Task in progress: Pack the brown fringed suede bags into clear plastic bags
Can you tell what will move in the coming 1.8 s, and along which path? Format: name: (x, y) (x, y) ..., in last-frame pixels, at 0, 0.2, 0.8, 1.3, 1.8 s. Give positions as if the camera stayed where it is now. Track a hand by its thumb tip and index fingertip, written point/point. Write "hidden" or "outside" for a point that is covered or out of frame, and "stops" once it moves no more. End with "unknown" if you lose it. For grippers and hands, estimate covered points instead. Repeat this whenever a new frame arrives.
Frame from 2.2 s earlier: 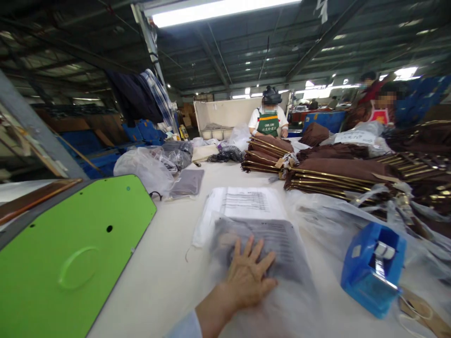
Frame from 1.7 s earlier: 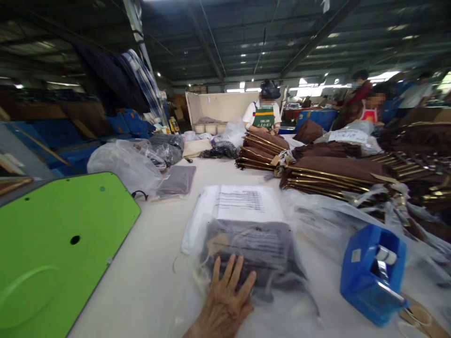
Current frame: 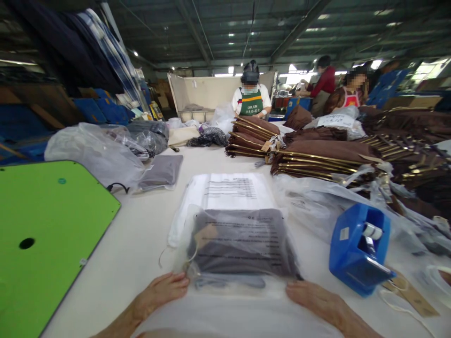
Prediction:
clear plastic bag: (241, 268) (241, 251) (238, 248) (243, 247) (238, 249)
brown fringed suede bag: (241, 244) (241, 244) (242, 247) (251, 246) (243, 244)
left hand: (172, 297)/(187, 289) (174, 265)/(185, 268) (226, 270)/(233, 248) (241, 268)/(251, 247) (240, 263)/(250, 246)
right hand: outside/(301, 292) (297, 267)/(292, 277) (286, 250)/(288, 262) (318, 259)/(313, 265) unknown

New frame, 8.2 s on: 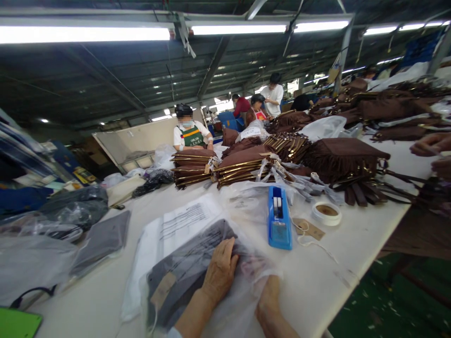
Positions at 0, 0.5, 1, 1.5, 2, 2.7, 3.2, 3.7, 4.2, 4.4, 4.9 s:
clear plastic bag: (204, 282) (201, 285) (210, 298) (210, 295) (212, 313) (210, 312) (211, 291) (214, 288) (210, 285) stops
brown fringed suede bag: (196, 272) (187, 272) (171, 298) (171, 298) (171, 298) (171, 298) (182, 276) (195, 282) (198, 286) (197, 286) (201, 279)
left hand: (233, 256)/(235, 240) (236, 259)/(239, 244) outside outside outside outside (144, 335)/outside (151, 325)/outside (208, 293)/(202, 268) (217, 272)/(214, 276) (214, 269)/(218, 258)

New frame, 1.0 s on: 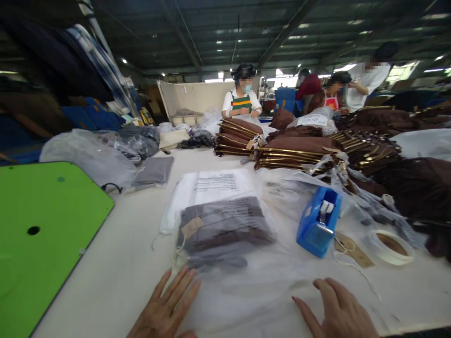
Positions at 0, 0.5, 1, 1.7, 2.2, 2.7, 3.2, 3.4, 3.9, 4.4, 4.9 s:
clear plastic bag: (229, 253) (229, 252) (229, 266) (228, 264) (230, 249) (232, 248) (230, 244) (225, 245) stops
brown fringed suede bag: (224, 228) (224, 228) (224, 228) (224, 228) (221, 227) (228, 236) (232, 241) (228, 240) (232, 237) (227, 238) (227, 237)
left hand: (194, 330)/(200, 288) (167, 314)/(172, 304) (147, 323)/(158, 311) (157, 291)/(183, 290) (175, 250)/(172, 270) (178, 246)/(177, 256) (229, 249)/(231, 229) (239, 238)/(235, 239) (237, 234)/(242, 227) (240, 235)/(249, 228) (239, 234)/(249, 228)

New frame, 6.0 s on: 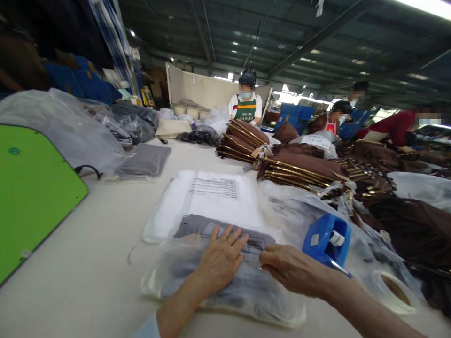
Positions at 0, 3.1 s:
clear plastic bag: (224, 268) (233, 272)
brown fringed suede bag: (225, 261) (231, 268)
left hand: (244, 256)/(249, 238) (214, 242)/(221, 223)
right hand: (265, 266)/(269, 276) (218, 291)/(220, 264)

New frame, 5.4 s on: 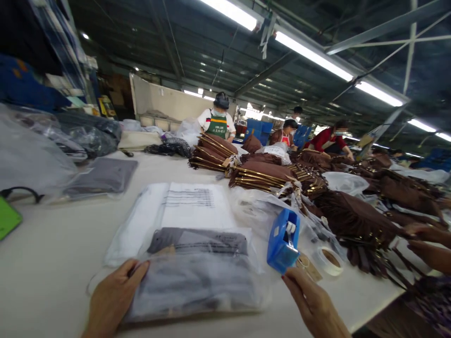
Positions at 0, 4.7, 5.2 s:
brown fringed suede bag: (262, 172) (262, 167) (212, 169)
right hand: (283, 282)/(283, 285) (270, 170)/(271, 167) (247, 151)/(247, 156)

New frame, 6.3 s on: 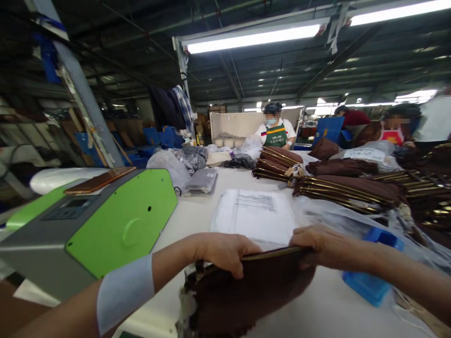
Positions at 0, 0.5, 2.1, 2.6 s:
brown fringed suede bag: (250, 286) (266, 239) hidden (256, 280)
left hand: (240, 282)/(266, 282) (219, 216)/(224, 219) unknown
right hand: (297, 260)/(296, 260) (300, 228)/(310, 233) unknown

